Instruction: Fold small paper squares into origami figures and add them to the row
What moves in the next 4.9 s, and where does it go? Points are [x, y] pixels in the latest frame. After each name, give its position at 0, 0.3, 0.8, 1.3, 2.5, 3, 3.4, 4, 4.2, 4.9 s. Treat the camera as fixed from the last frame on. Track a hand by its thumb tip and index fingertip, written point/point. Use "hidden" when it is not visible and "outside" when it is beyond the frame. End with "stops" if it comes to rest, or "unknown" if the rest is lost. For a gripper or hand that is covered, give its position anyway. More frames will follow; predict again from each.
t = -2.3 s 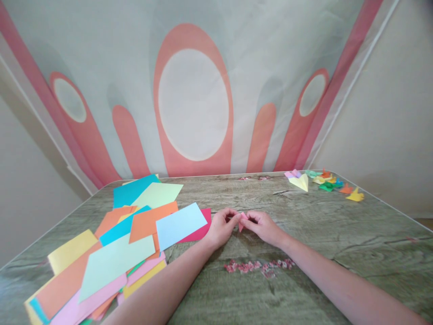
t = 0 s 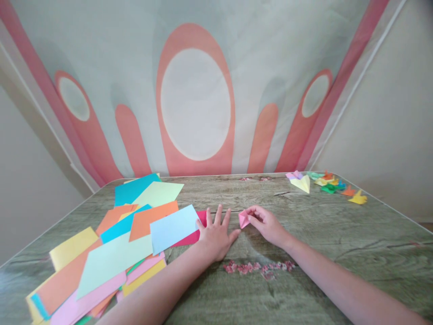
light blue paper sheet: [175, 228] [166, 232] stops
left hand: [239, 230]/[230, 211] [236, 217]/[230, 203] [242, 218]/[242, 213] [238, 220]/[238, 210] [237, 228]/[238, 231] stops
right hand: [248, 217]/[245, 215] [248, 215]/[247, 213] [243, 221]/[244, 221] [247, 217]/[245, 218] [245, 225]/[240, 223] stops

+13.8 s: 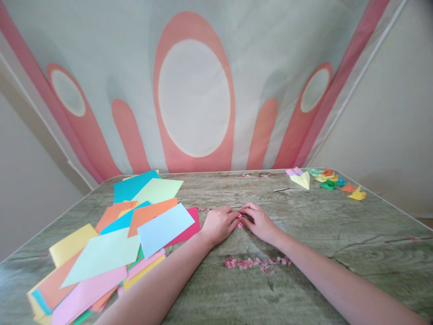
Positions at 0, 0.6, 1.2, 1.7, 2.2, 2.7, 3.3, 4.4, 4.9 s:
right hand: [241, 218]/[238, 215] [241, 218]/[238, 218] [241, 219]/[237, 217] [241, 219]/[236, 217] [240, 219]/[236, 217] [241, 218]/[236, 215] [246, 217]/[240, 217] [247, 221]/[239, 220] [253, 220]/[240, 221]

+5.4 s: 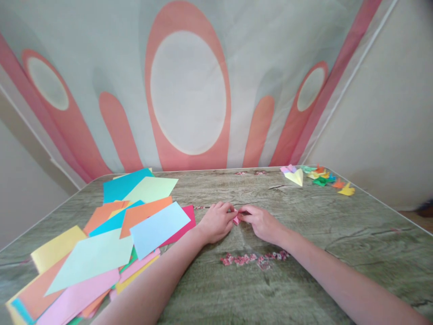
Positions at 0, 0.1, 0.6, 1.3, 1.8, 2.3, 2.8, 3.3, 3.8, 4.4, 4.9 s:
left hand: [234, 221]/[238, 218] [234, 221]/[239, 217] [232, 222]/[238, 218] [233, 220]/[239, 221] [233, 219]/[238, 216] [229, 217]/[238, 214] [230, 216]/[238, 215] [229, 216]/[237, 214] [230, 216]/[237, 214] [228, 213]/[233, 207] [230, 214]/[234, 207]
right hand: [245, 220]/[235, 221] [245, 221]/[235, 223] [254, 225]/[237, 230] [242, 220]/[236, 219] [240, 222]/[236, 216] [241, 220]/[235, 216] [244, 220]/[236, 216] [242, 220]/[236, 216] [242, 217]/[237, 216] stops

